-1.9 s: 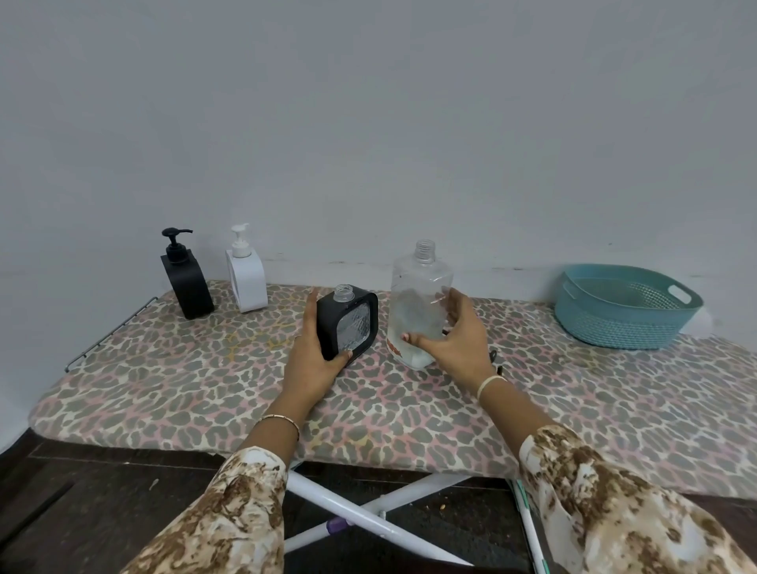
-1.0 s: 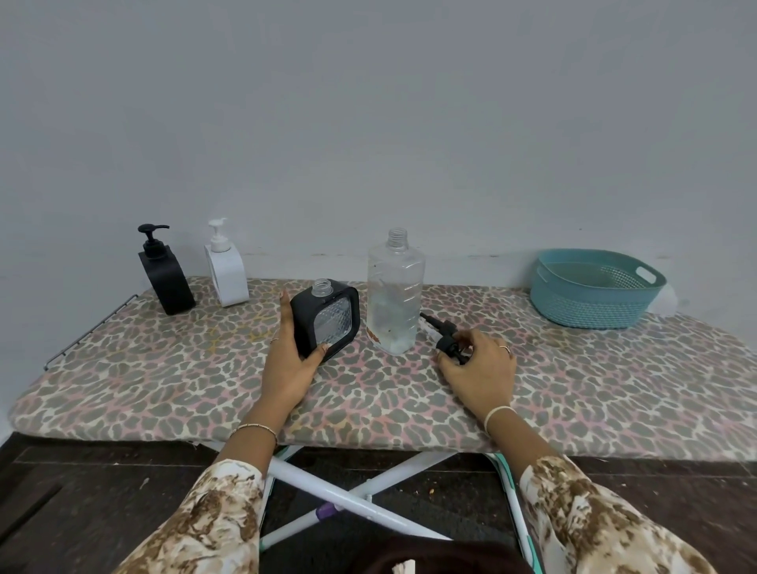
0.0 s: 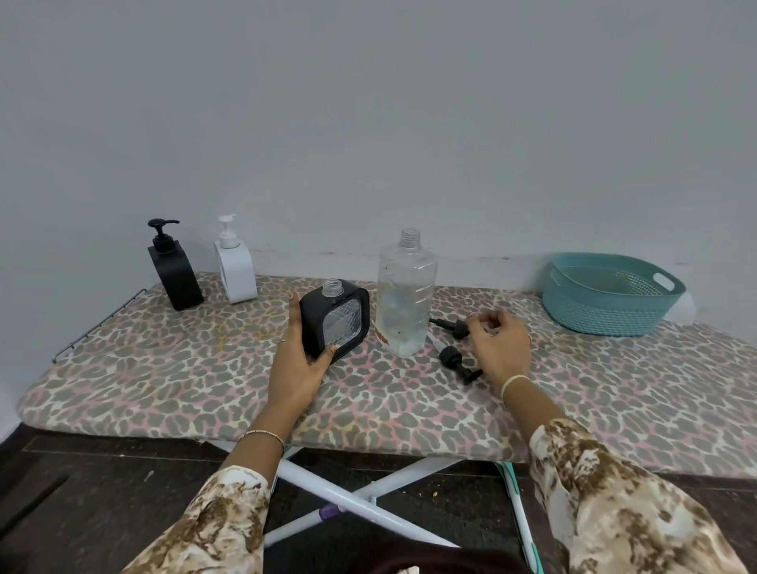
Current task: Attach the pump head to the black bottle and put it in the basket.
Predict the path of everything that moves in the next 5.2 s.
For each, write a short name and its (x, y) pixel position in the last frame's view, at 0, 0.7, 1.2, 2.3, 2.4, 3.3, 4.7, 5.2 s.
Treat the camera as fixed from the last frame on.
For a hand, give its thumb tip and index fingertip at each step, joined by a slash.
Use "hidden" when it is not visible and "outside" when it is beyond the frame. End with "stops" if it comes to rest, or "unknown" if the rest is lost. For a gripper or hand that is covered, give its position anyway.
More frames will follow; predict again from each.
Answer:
black square bottle with clear window: (336, 320) (336, 319) (335, 319) (339, 332) (339, 335) (334, 341) stops
black pump head: (459, 329) (492, 307) (503, 247) (354, 236) (346, 251) (338, 288) stops
left hand: (333, 345)/(292, 293) (332, 343)/(290, 292) (333, 345)/(290, 293) (319, 354)/(299, 313) (318, 358)/(301, 319) (326, 353)/(306, 327) (332, 352)/(306, 332) (339, 357)/(313, 337)
right hand: (467, 316)/(474, 321) (496, 306)/(506, 303) (520, 236)/(521, 236) (360, 217)/(366, 214) (349, 235)/(354, 231) (324, 302)/(334, 288) (330, 299)/(337, 290) (334, 302)/(340, 287)

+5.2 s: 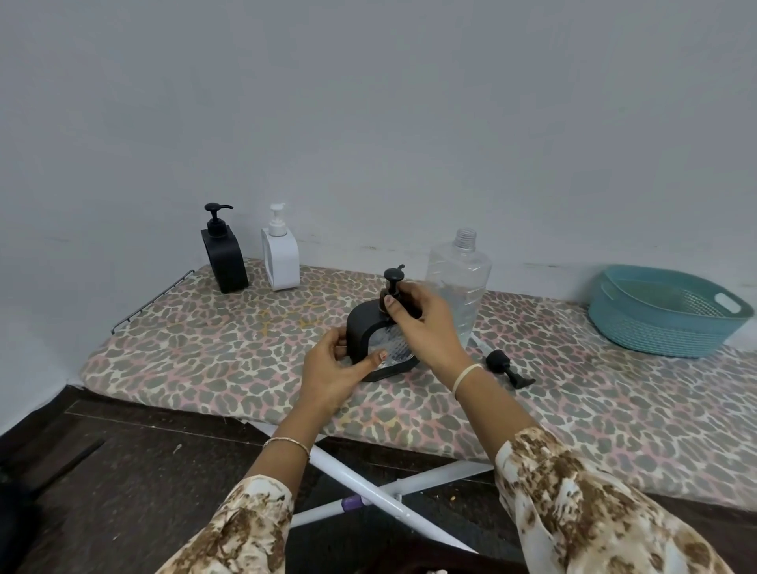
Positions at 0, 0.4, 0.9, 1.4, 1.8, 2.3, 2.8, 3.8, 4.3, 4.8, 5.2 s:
black square bottle with clear window: (378, 340) (384, 339) (383, 340) (376, 338) (376, 338) (394, 344) (506, 338) (684, 288) (669, 306) (665, 300) (684, 299)
black pump head: (393, 284) (395, 287) (395, 287) (394, 286) (393, 287) (396, 294) (538, 278) (732, 237) (716, 273) stops
left hand: (385, 352)/(359, 330) (383, 351)/(360, 321) (382, 352)/(356, 326) (382, 352)/(352, 324) (382, 352)/(353, 325) (383, 361)/(365, 333) (503, 347)/(490, 318) (636, 325)/(640, 282) (618, 326)/(642, 281) (622, 336)/(623, 281) (580, 343)/(573, 309)
right hand: (385, 297)/(390, 283) (378, 298)/(395, 287) (380, 298)/(394, 286) (385, 294)/(396, 285) (387, 294)/(398, 295) (385, 326)/(395, 292) (533, 340)/(527, 300) (695, 259)/(725, 252) (685, 288)/(719, 298) (695, 272)/outside (595, 299)/(624, 269)

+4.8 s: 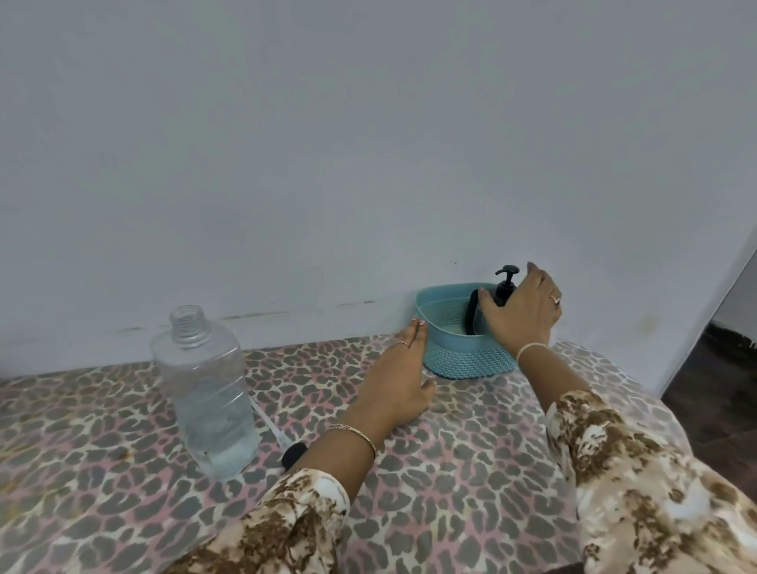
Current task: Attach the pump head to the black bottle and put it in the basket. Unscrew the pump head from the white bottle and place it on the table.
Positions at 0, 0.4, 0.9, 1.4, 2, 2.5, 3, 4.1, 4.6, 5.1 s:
black square bottle with clear window: (479, 311) (495, 307) stops
white square bottle: outside outside outside outside outside outside (22, 527) (37, 522) (35, 517) (25, 521)
left hand: (435, 376)/(424, 313) (375, 416)/(363, 373) (85, 520)/(71, 483) outside outside outside (5, 541)/outside (36, 549)/outside (48, 546)/outside (51, 543)/outside
right hand: (485, 289)/(532, 267) (383, 355)/(406, 312) (118, 527)/(115, 479) (37, 474)/(55, 471) (31, 458)/(68, 465) outside/(27, 423) outside outside/(11, 437) outside outside/(15, 407)

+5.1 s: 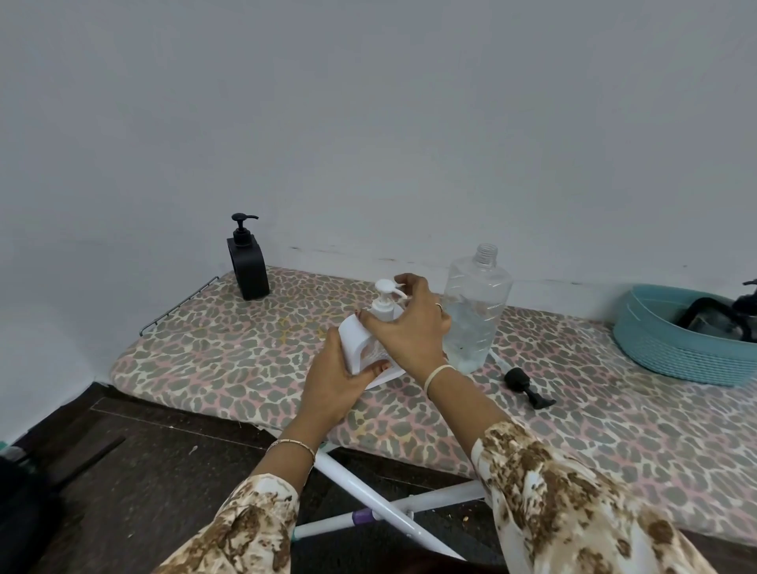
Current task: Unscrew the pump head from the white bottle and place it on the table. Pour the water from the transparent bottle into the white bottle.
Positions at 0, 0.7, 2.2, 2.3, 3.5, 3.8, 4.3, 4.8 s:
transparent water bottle: (475, 310) (475, 310) (475, 310) (475, 310) (447, 302) (453, 310) (458, 313) (460, 310)
white square bottle: (367, 348) (367, 347) (389, 340) (389, 338) (375, 330) stops
white pump head: (386, 298) (382, 298) (563, 368) stops
right hand: (362, 310)/(393, 279) (363, 310)/(383, 295) (550, 370)/(565, 366) (547, 371)/(562, 368) (433, 313)/(449, 296) (448, 325)/(450, 287) (463, 325)/(450, 295) (467, 314)/(447, 286)

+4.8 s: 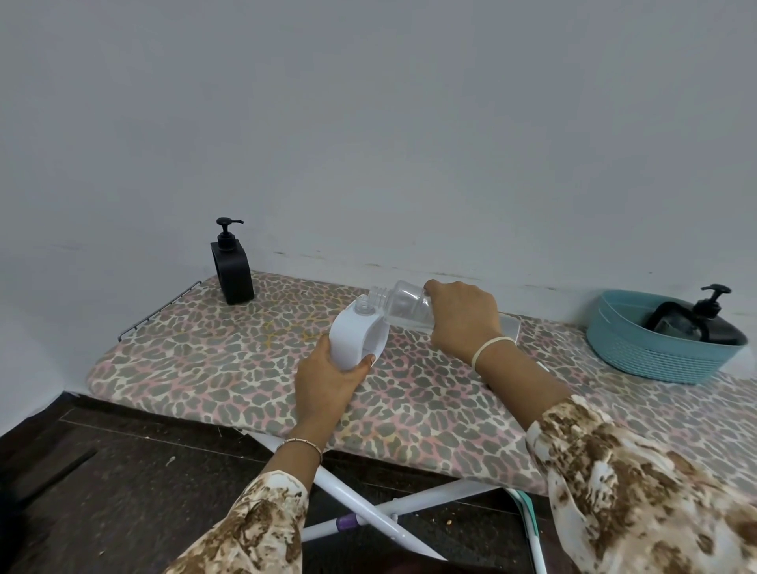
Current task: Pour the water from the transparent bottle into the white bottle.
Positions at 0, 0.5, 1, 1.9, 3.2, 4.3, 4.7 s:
left hand: (374, 356)/(344, 343) (372, 359)/(343, 341) (374, 363)/(344, 347) (372, 361)/(342, 347) (366, 337)/(352, 330) stops
right hand: (448, 316)/(429, 290) (449, 307)/(431, 290) (449, 303)/(430, 288) stops

